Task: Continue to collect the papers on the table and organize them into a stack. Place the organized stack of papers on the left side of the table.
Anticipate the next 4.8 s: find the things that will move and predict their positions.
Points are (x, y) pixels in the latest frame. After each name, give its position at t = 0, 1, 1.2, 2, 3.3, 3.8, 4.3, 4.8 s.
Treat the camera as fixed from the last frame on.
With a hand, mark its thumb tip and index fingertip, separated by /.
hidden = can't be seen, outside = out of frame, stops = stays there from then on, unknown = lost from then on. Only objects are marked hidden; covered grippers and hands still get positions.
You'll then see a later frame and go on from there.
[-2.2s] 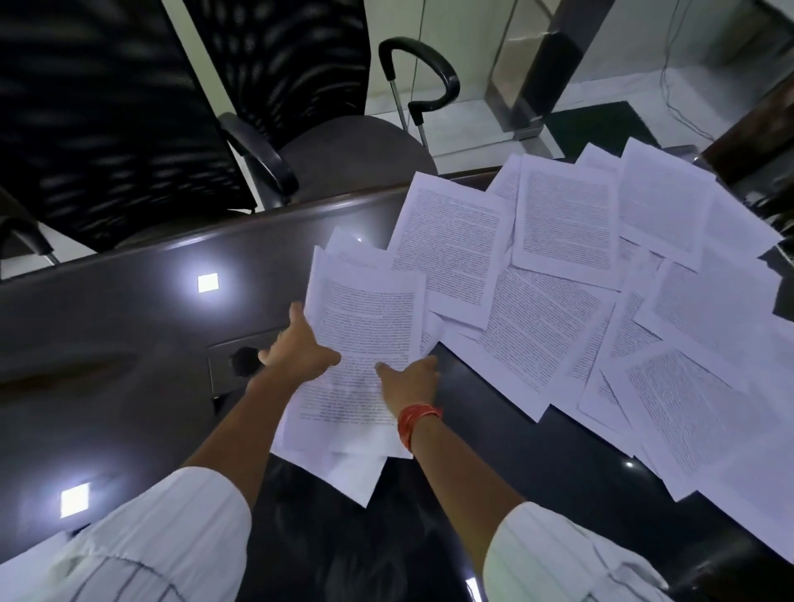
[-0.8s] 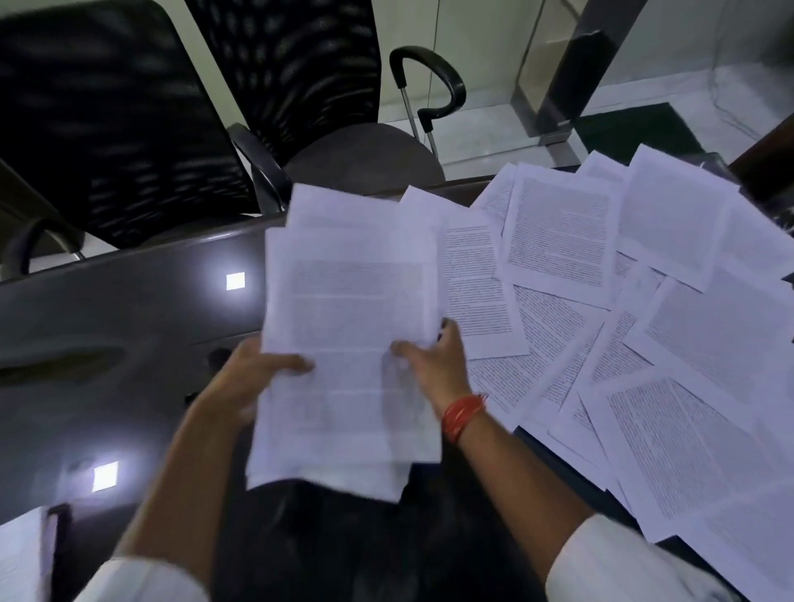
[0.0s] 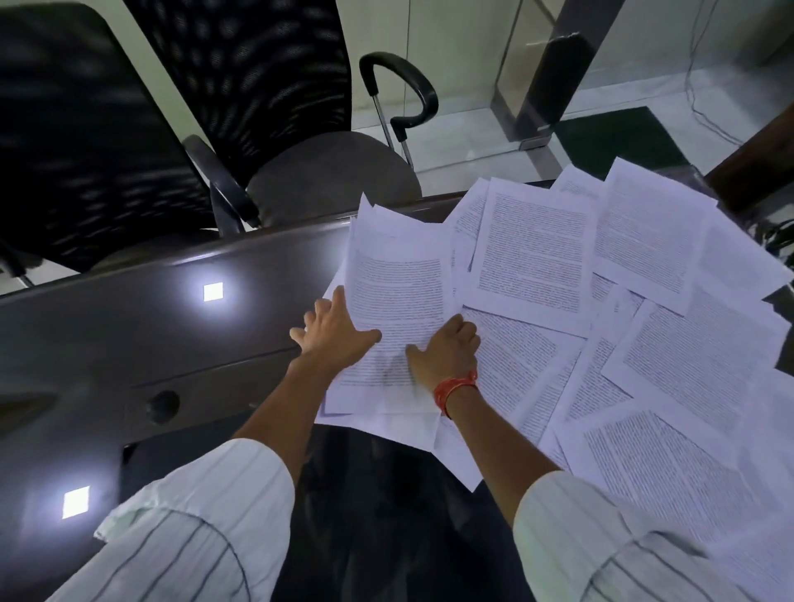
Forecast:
stack of printed papers: (392, 323) (317, 366) (262, 432) outside outside outside outside outside
left hand: (379, 331)/(345, 290) (285, 443)/(287, 381) (223, 550)/(219, 469) outside outside outside outside outside
right hand: (409, 344)/(461, 318) (383, 382)/(385, 353) (366, 484)/(378, 420) outside outside outside outside outside

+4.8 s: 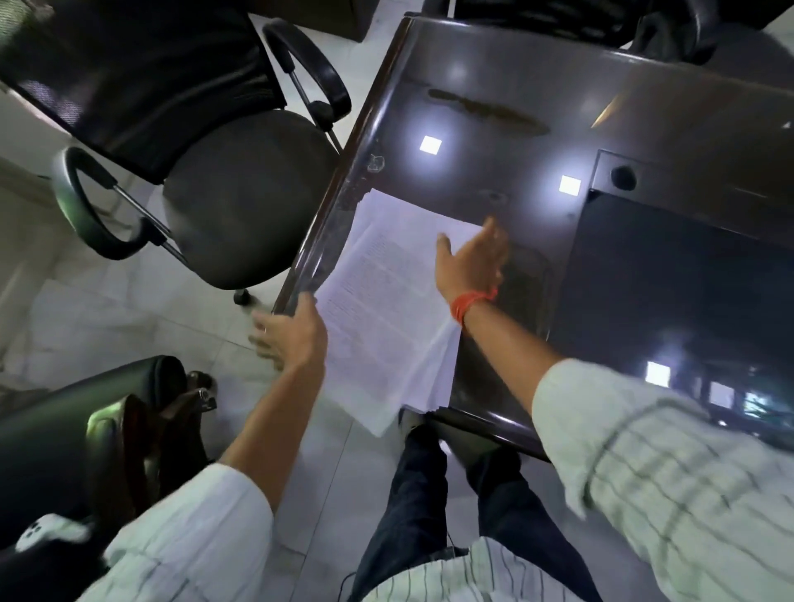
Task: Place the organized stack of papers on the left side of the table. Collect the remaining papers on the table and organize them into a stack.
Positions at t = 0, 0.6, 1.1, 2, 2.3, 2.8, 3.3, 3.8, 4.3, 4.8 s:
left hand: (322, 296)/(278, 321) (352, 336)/(320, 313) (369, 323)/(318, 294) outside outside outside outside outside outside outside
right hand: (441, 236)/(492, 223) (443, 303)/(478, 278) (422, 315)/(474, 301) outside outside outside outside outside outside outside

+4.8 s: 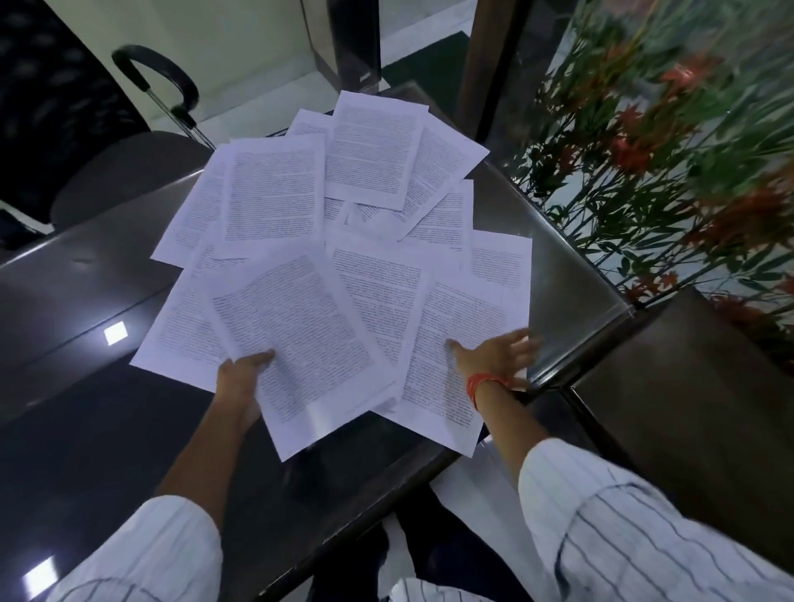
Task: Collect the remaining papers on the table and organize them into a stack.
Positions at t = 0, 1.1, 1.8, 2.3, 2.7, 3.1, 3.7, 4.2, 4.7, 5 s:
stack of printed papers: (301, 348) (352, 402) (281, 406) (284, 404) (300, 396) (303, 409) (324, 391) (199, 331) (186, 408) (184, 430)
printed paper sheet: (447, 360) (319, 428) hidden hidden hidden hidden hidden hidden hidden hidden
few printed paper sheets: (378, 292) (378, 292) (374, 311) (432, 316) (429, 294) (364, 348) (310, 388) hidden hidden hidden
left hand: (280, 357)/(276, 351) (276, 361)/(313, 369) (246, 406)/(245, 399) (249, 413)/(248, 406) (256, 407)/(255, 399) (281, 407)/(283, 397) (280, 404)/(273, 389) (163, 377)/(141, 356) (148, 441)/(109, 420) (113, 451)/(100, 440)
right hand: (446, 342)/(528, 334) (389, 395)/(393, 384) (385, 351)/(428, 332) (461, 342)/(461, 329) (483, 315)/(470, 289) (389, 360)/(399, 347) (351, 376)/(371, 350) (275, 343)/(273, 316) (226, 403)/(235, 373) (189, 402)/(208, 381)

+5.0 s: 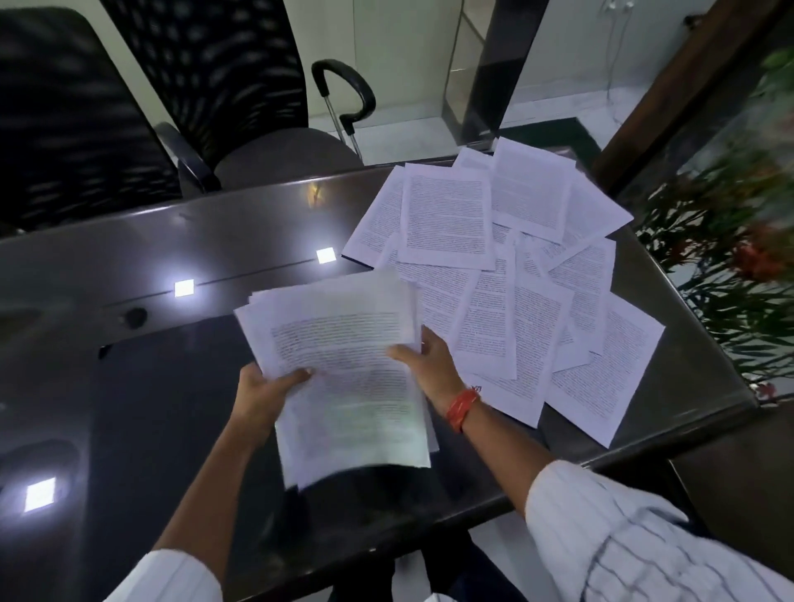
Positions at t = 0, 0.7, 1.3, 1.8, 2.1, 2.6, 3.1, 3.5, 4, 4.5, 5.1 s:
stack of printed papers: (347, 376) (286, 386) (286, 386) (286, 386) (303, 408) (296, 407) (311, 413) (280, 325) (289, 307) (311, 323) (310, 337)
few printed paper sheets: (434, 295) (415, 320) (437, 319) (341, 381) (294, 410) hidden hidden hidden hidden hidden hidden
few printed paper sheets: (447, 216) (447, 216) (447, 216) (447, 216) (447, 216) (447, 216) (447, 216) (447, 216) (447, 216) (405, 194) (356, 210)
left hand: (316, 370)/(304, 358) (379, 335)/(344, 297) (405, 317)/(378, 314) (310, 382)/(308, 374) (282, 395)/(271, 387) (265, 383)/(222, 391) (271, 388)/(268, 389) (216, 342)/(216, 309) (265, 323)/(258, 311) (282, 322)/(282, 316) (281, 341)/(280, 333)
right hand: (385, 350)/(395, 339) (442, 349)/(501, 328) (456, 347)/(454, 334) (395, 347)/(393, 349) (340, 369)/(352, 367) (318, 388)/(351, 354) (307, 378)/(328, 364) (331, 322)/(335, 303) (330, 275)/(334, 277) (350, 241)/(384, 213) (359, 235)/(361, 230)

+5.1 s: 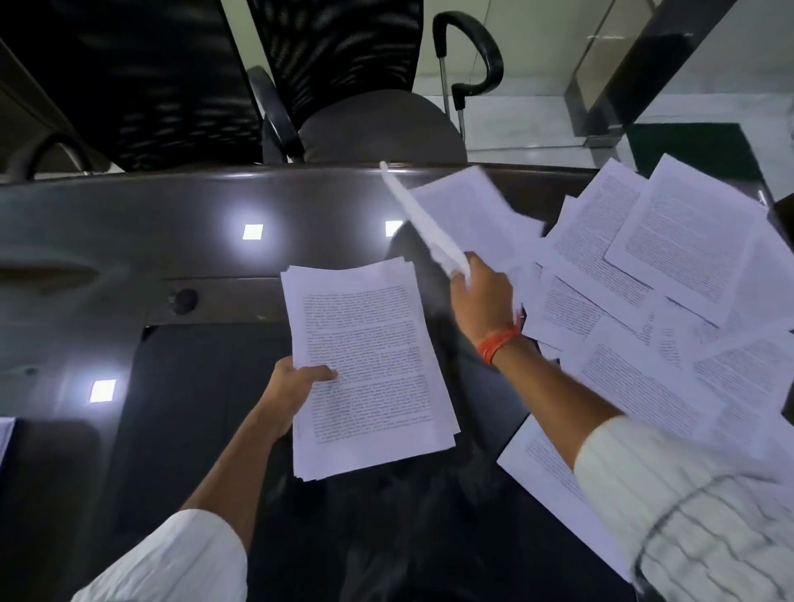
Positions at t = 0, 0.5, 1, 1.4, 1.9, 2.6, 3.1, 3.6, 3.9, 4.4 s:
stack of printed papers: (367, 366) (368, 424) (348, 418) (357, 412) (361, 375) (399, 434) (429, 432) (527, 440) (554, 487) (550, 451)
few printed paper sheets: (459, 230) (308, 378) (344, 389) (352, 389) hidden hidden hidden hidden hidden hidden
printed paper sheet: (608, 416) (608, 416) (608, 416) (608, 416) (608, 416) (608, 416) (600, 425) (739, 444) (609, 426) (530, 428)
printed paper sheet: hidden hidden hidden hidden hidden hidden hidden (641, 431) (654, 428) (672, 423)
left hand: (335, 374)/(335, 361) (318, 431)/(327, 429) (244, 381)/(318, 390) (334, 410)/(329, 405) (335, 425)/(327, 390) (362, 464)/(353, 421) (401, 454)/(401, 436) (504, 461)/(505, 440) (544, 455)/(536, 452) (531, 460)/(528, 448)
right hand: (457, 268)/(460, 259) (351, 439)/(330, 433) (418, 438)/(395, 446) (407, 395)/(438, 374) (428, 369)/(458, 340) (458, 449)/(467, 425) (601, 460)/(708, 506) outside (689, 483)/(681, 452) (690, 434)/(751, 435)

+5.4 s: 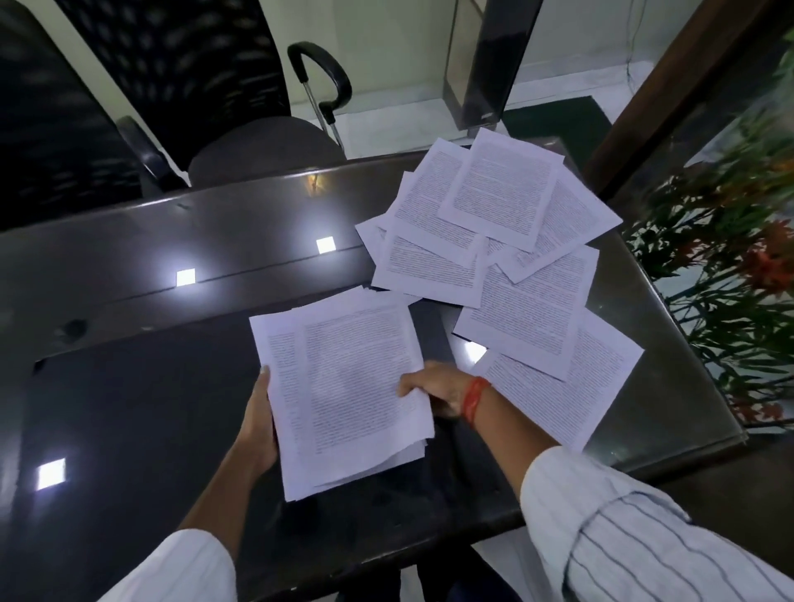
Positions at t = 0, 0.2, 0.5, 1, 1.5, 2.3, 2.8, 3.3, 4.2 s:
stack of printed papers: (345, 391) (342, 390) (329, 376) (323, 364) (301, 387) (298, 384) (292, 385) (301, 391) (308, 378)
printed paper sheet: (362, 385) (345, 377) hidden hidden hidden hidden hidden hidden hidden
few printed paper sheets: (428, 267) (428, 267) (428, 267) (428, 269) (363, 351) (322, 378) (330, 401) (332, 397) (320, 372)
left hand: (276, 365)/(306, 376) (315, 391)/(314, 394) (294, 390)/(299, 390) (288, 377)/(291, 377) (277, 395)/(286, 391) (212, 375)/(284, 382) (208, 380)/(274, 373) (205, 382)/(269, 374) (276, 383)/(280, 386)
right hand: (397, 397)/(388, 387) (380, 399)/(385, 392) (397, 309)/(422, 299) (420, 288)/(418, 273) (287, 368)/(298, 373) (262, 385)/(284, 350) (302, 349)/(313, 322) (293, 349)/(334, 312) (358, 379)/(378, 378)

